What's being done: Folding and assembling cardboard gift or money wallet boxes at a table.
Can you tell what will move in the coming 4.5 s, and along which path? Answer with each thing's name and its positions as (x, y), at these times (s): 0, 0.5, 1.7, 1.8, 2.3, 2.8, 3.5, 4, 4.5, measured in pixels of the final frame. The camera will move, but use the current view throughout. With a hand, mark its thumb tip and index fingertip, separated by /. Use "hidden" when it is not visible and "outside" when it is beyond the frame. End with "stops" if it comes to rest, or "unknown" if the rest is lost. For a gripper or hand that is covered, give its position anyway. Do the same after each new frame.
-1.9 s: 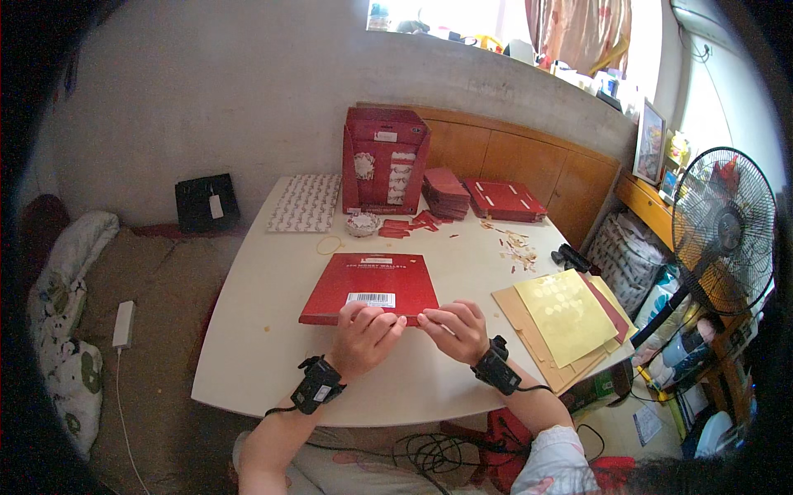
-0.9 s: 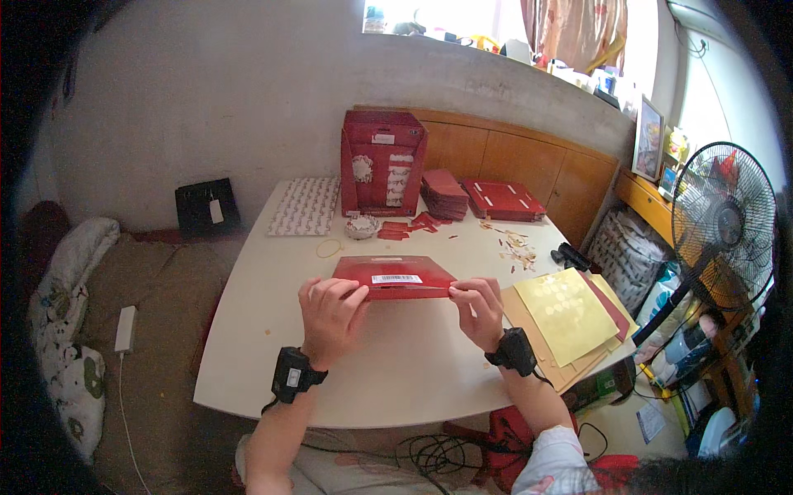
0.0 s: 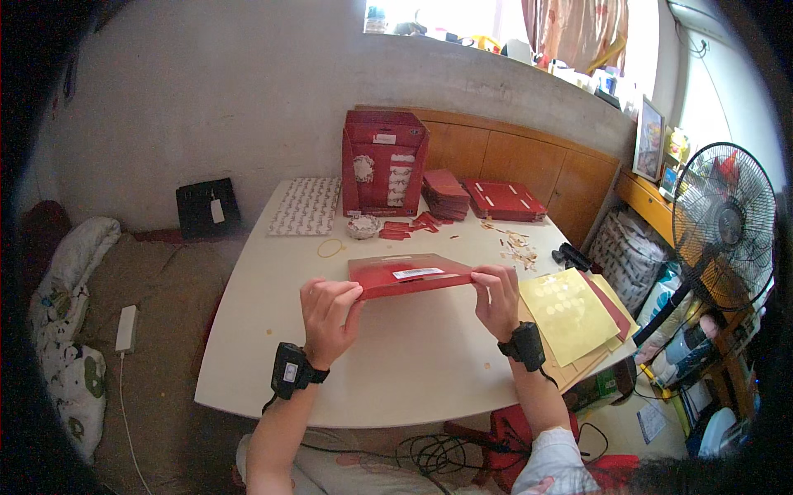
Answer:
left hand: (359, 300)/(358, 288) (373, 312)/(376, 306) (381, 311)/(378, 306) (380, 311)/(377, 306) (378, 310)/(376, 304) (376, 307)/(372, 302) (367, 300)/(356, 295) (368, 298)/(358, 293) (362, 291)/(357, 278)
right hand: (474, 280)/(474, 274) (447, 299)/(448, 295) (451, 295)/(458, 284) (451, 294)/(459, 283) (459, 288)/(469, 280) (461, 285)/(471, 278) (469, 278)/(480, 274) (468, 278)/(480, 273) (464, 282)/(464, 271)

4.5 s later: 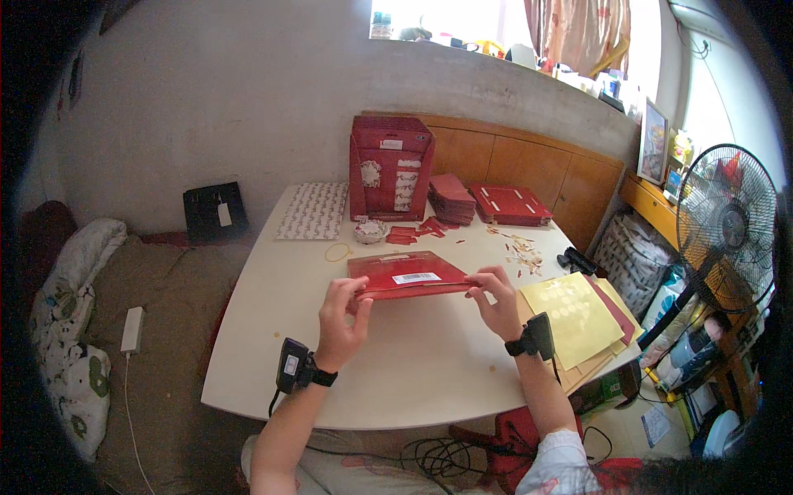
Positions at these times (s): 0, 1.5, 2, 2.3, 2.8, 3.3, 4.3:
left hand: (368, 295)/(363, 282) (374, 303)/(377, 286) (377, 305)/(378, 286) (378, 304)/(380, 282) (369, 297)/(371, 279) (367, 297)/(370, 279) (384, 313)/(387, 299)
right hand: (469, 287)/(470, 276) (456, 295)/(450, 283) (458, 294)/(452, 281) (467, 290)/(459, 278) (477, 286)/(463, 277) (474, 289)/(461, 280) (450, 304)/(443, 293)

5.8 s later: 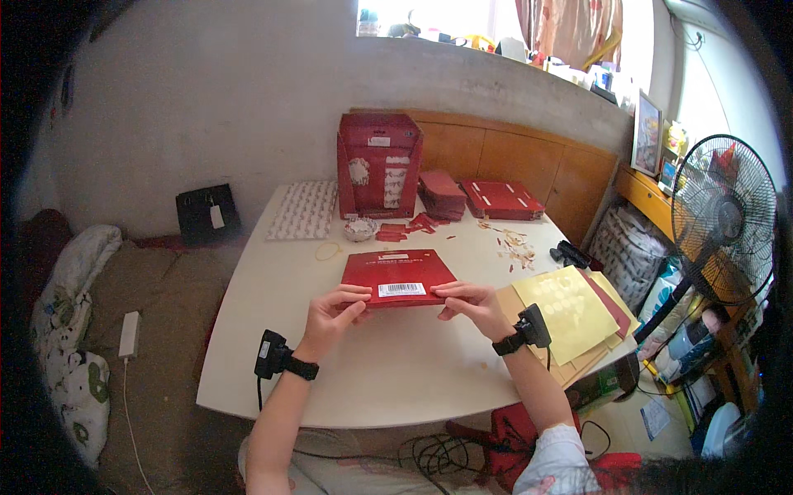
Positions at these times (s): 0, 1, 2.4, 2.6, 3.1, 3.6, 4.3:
left hand: (360, 301)/(368, 296) (378, 341)/(375, 333) (382, 343)/(382, 335) (382, 344)/(382, 336) (382, 344)/(382, 335) (384, 343)/(385, 335) (395, 337)/(389, 330)
right hand: (448, 300)/(437, 290) (427, 353)/(411, 345) (534, 292)/(535, 289) (533, 291)/(535, 288) (533, 292)/(535, 289) (526, 298)/(530, 288) (500, 315)/(512, 313)

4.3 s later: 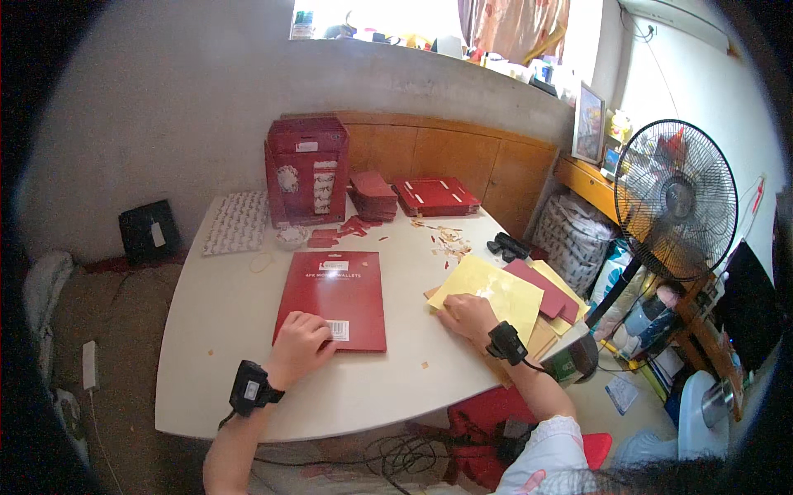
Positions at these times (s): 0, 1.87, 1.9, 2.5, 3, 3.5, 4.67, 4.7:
yellow sticker sheet: (491, 301) (476, 309) (476, 309) (475, 307) (481, 311) stops
left hand: (334, 344)/(327, 338) (433, 319)/(439, 296) (433, 319)/(439, 295) (434, 319)/(437, 295) (435, 313)/(437, 292) (422, 306)/(413, 281) (327, 351)/(329, 340) (327, 351)/(329, 340)
right hand: (439, 312)/(453, 309) (450, 312)/(450, 307) (450, 312)/(450, 307) (452, 311)/(455, 309) (462, 318)/(464, 313) (459, 313)/(463, 292) (349, 349)/(336, 308) (349, 349)/(337, 308)

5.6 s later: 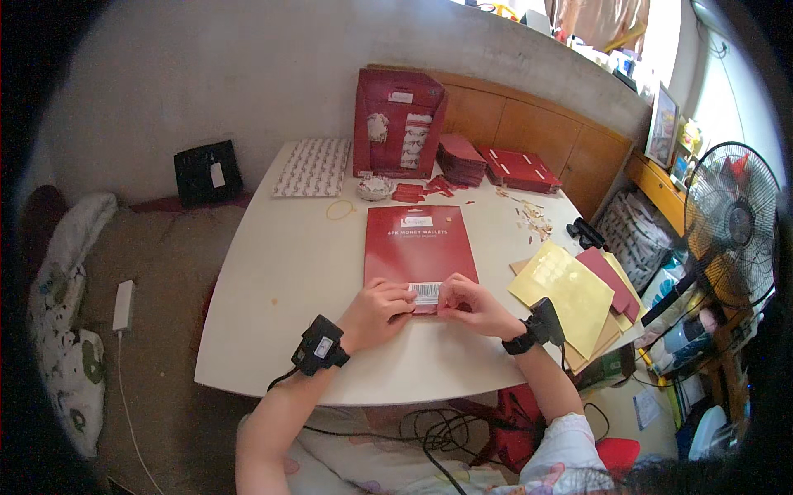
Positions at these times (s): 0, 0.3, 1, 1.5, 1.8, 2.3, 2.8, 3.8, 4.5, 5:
right hand: (439, 313)/(443, 306) (441, 312)/(446, 307) (437, 314)/(438, 292) (435, 316)/(436, 295) (433, 316)/(435, 294) (433, 317)/(434, 296) (432, 314)/(433, 296) (438, 316)/(441, 302) (428, 322)/(423, 313) (435, 320)/(431, 310)

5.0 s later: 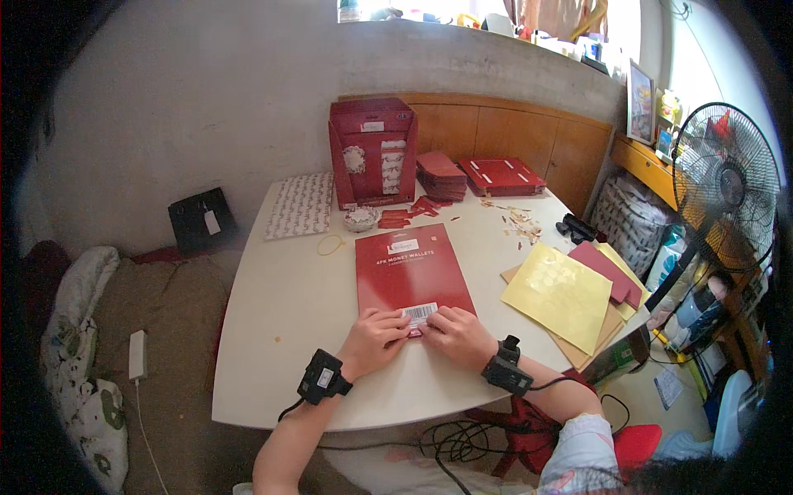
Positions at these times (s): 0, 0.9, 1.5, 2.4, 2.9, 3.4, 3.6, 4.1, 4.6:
right hand: (432, 338)/(427, 330) (433, 338)/(432, 332) (455, 296)/(458, 286) (425, 335)/(423, 328) (413, 325)/(421, 317) (411, 324)/(423, 317) (411, 323)/(422, 316) (410, 323)/(423, 315) (416, 311)/(425, 308)

